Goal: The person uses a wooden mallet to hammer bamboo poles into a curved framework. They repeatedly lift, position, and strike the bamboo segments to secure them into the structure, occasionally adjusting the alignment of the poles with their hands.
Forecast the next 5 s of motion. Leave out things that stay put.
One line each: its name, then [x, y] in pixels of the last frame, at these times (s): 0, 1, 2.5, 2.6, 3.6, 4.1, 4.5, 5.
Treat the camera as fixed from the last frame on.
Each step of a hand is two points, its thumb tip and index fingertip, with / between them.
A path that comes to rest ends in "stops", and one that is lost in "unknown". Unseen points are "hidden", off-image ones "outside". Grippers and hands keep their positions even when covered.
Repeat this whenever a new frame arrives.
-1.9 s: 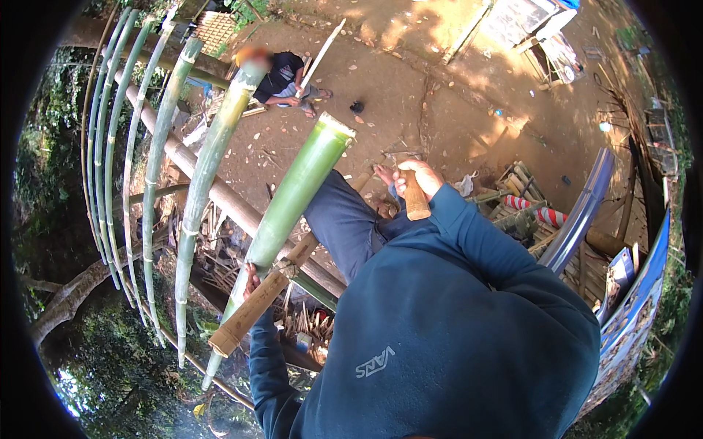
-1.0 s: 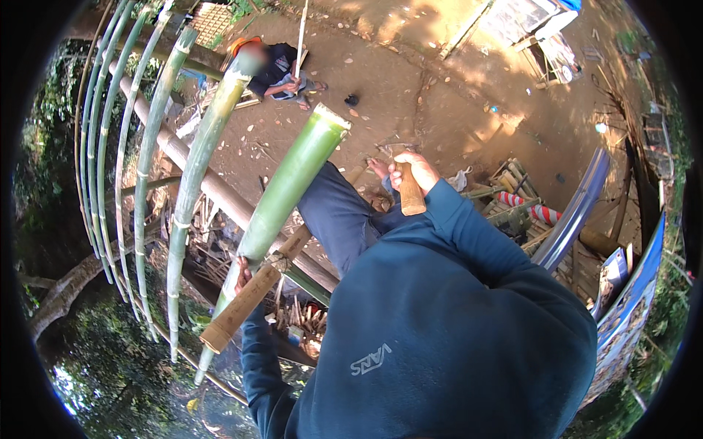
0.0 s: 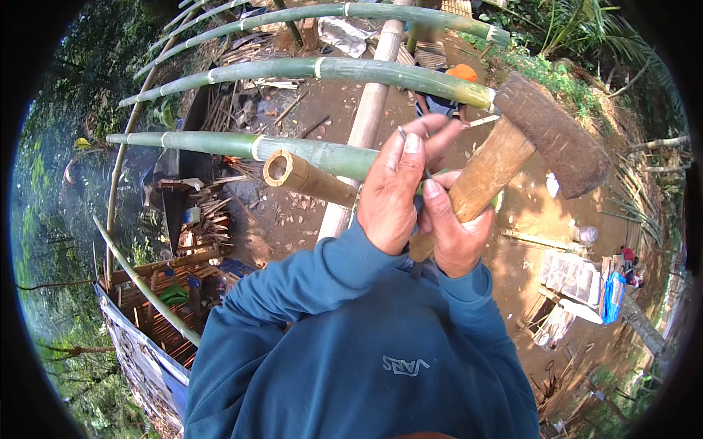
wooden-handled hatchet: [500, 159] [466, 177] [372, 141] [367, 133] [363, 140] [374, 126] [439, 158] [509, 186]
thick green bamboo pole: [297, 154] [316, 155] stops
small metal nail: [411, 148] [335, 132] [347, 147] [346, 147] [353, 152] stops
left hand: [404, 134]/[422, 119] [340, 134]/[345, 138] [349, 150]/[354, 151] [348, 150]/[354, 151] [350, 157]/[351, 152] [346, 155]/[354, 148] [350, 153]/[353, 154] [342, 180]/[337, 135]
right hand: [431, 184]/[428, 183] [450, 190]/[448, 193] [384, 163]/[388, 151] [380, 158]/[385, 146] [375, 160]/[387, 158] [373, 159]/[384, 156] [430, 177]/[442, 178] [493, 191]/[503, 192]

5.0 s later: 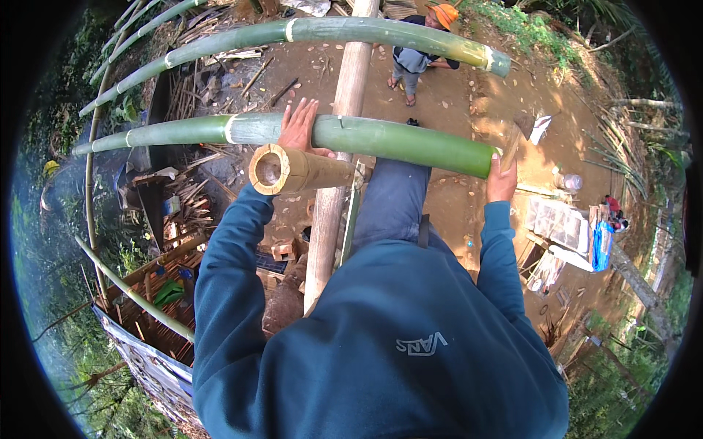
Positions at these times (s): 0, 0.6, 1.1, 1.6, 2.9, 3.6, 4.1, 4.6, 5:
wooden-handled hatchet: [512, 148] [517, 148] [515, 146] [488, 138] [378, 132] [362, 103] [369, 129] [363, 137] [379, 131]
left hand: [332, 152]/[320, 103] [326, 156]/[320, 109] [328, 156]/[321, 111] [318, 157]/[308, 111] stops
right hand: [495, 153]/[505, 154] [499, 153]/[507, 152] [499, 155]/[508, 152] [469, 150]/[477, 146] [381, 153]/[388, 147] [371, 115]/[385, 108] [380, 140]/[391, 137] [374, 152]/[384, 150] [387, 147]/[394, 149]

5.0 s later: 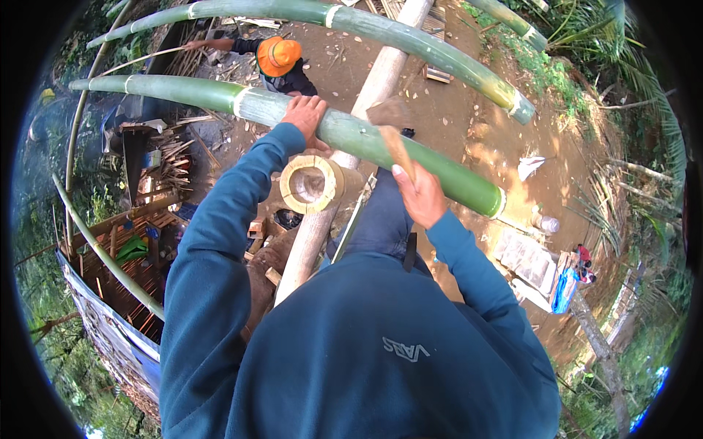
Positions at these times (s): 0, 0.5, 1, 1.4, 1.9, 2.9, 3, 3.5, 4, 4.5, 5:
wooden-handled hatchet: [397, 148] [482, 146] [414, 168] [420, 162] [386, 147] [375, 147] [390, 141] [374, 148] [522, 195] [516, 187] [510, 186]
thick green bamboo pole: [299, 114] [277, 110] [280, 108] [284, 107] [286, 112] [294, 113] [298, 114] [307, 120] [287, 115] [290, 111] [304, 115]
left hand: [323, 149]/[324, 106] [327, 151]/[329, 108] [328, 145]/[330, 104] [323, 147]/[328, 103] [321, 149]/[324, 104] [322, 147]/[323, 102] [322, 147]/[324, 102] [314, 149]/[318, 102] [320, 149]/[326, 103] [325, 116]/[329, 103] [303, 188]/[296, 177]
right hand: [402, 168]/[405, 168] [433, 169]/[421, 179] [407, 178]/[406, 182] [400, 187]/[402, 185] [397, 164]/[395, 175] [384, 165]/[382, 176] [387, 168]/[383, 173] [378, 167]/[378, 175] [509, 201]/[513, 202] [497, 188]/[500, 187] [492, 190]/[497, 189]

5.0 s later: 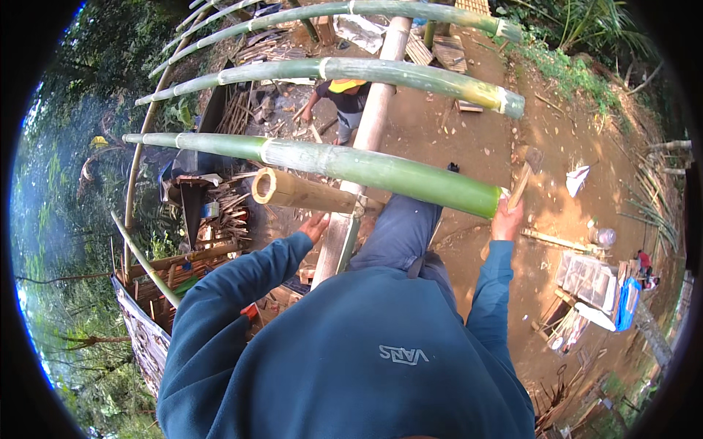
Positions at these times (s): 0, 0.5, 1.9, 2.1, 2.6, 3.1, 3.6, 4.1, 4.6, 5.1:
wooden-handled hatchet: [521, 184] [515, 186] [528, 185] [531, 186] [530, 180] [530, 203] [531, 203] [528, 197] [528, 186] [524, 177]
left hand: [329, 223]/[324, 214] [345, 243]/[316, 227] [355, 242]/[334, 231] [356, 242]/[334, 232] [357, 244]/[336, 233] [359, 243]/[338, 231] [358, 245]/[339, 234] [357, 244]/[339, 235] [360, 240]/[339, 232] [355, 240]/[337, 227]
right hand: [502, 193]/[509, 192] [500, 194]/[508, 193] [510, 191]/[528, 180] [514, 193]/[530, 184] [513, 185]/[525, 179] [509, 205]/[524, 197] [515, 211]/[529, 206] [513, 203]/[527, 197] [514, 195]/[532, 190] [511, 188]/[529, 184]

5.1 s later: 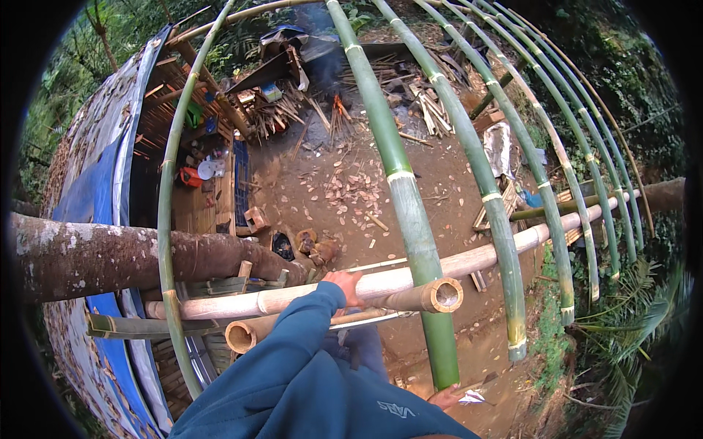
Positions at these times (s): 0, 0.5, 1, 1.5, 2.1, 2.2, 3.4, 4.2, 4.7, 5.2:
wooden-handled hatchet: [470, 387] [478, 386] [506, 354] [495, 278] [501, 275] [498, 277] [495, 272] [495, 275] [352, 296] [213, 240]
mottled green-yellow bamboo pole: [148, 328] [148, 328] [148, 328] [148, 328] [148, 328] outside [179, 332] [233, 239] [216, 215] [239, 236]
left hand: [361, 302]/[359, 277] [362, 303]/[359, 278] [365, 298]/[367, 270] [375, 279]/[372, 258] [277, 407]/[283, 406] [275, 408]/[280, 407] [141, 359]/[146, 342] [126, 188]/[146, 185] [134, 169]/[150, 176] [157, 164]/[167, 162]
right hand: [459, 385]/[467, 392] [462, 383]/[470, 389] [485, 359]/[500, 354] [463, 282]/[484, 255] [466, 276]/[485, 258] [463, 277]/[482, 260] [460, 279]/[481, 266] [456, 286]/[480, 269] [323, 307]/[329, 295] [195, 256]/[211, 247]

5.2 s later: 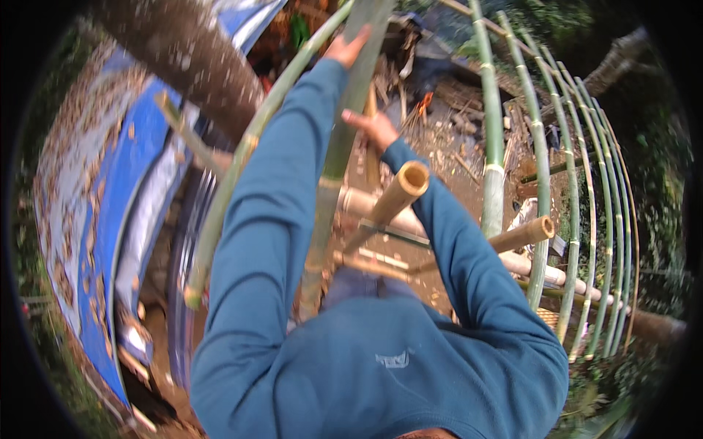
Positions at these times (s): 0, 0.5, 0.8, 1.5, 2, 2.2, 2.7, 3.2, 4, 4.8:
wooden-handled hatchet: [372, 115] [378, 119] [389, 108] [392, 128] [388, 104] [390, 98] [403, 92] [402, 109] [449, 95] [447, 170]
mottled green-yellow bamboo pole: [341, 143] [326, 193] [330, 184] [360, 94] [365, 75] [354, 107] [364, 129] [376, 118] [374, 111] [344, 158]
left hand: [371, 31]/[353, 39] [300, 239]/[292, 238] [321, 251]/[305, 248] [346, 150]/[328, 153] [326, 165]/[297, 156] [312, 245]/[295, 240] [329, 263]/[319, 264] [292, 308]/[293, 316] [309, 212]/[297, 215] [280, 332]/[259, 337]
right hand: [349, 116]/[357, 122] [355, 110]/[362, 115] [368, 92]/[375, 98] [386, 123]/[378, 127] [369, 105]/[370, 111] [375, 90]/[376, 98] [391, 77]/[389, 82] [391, 98]/[389, 102] [438, 84]/[438, 85] [429, 179]/[423, 172]

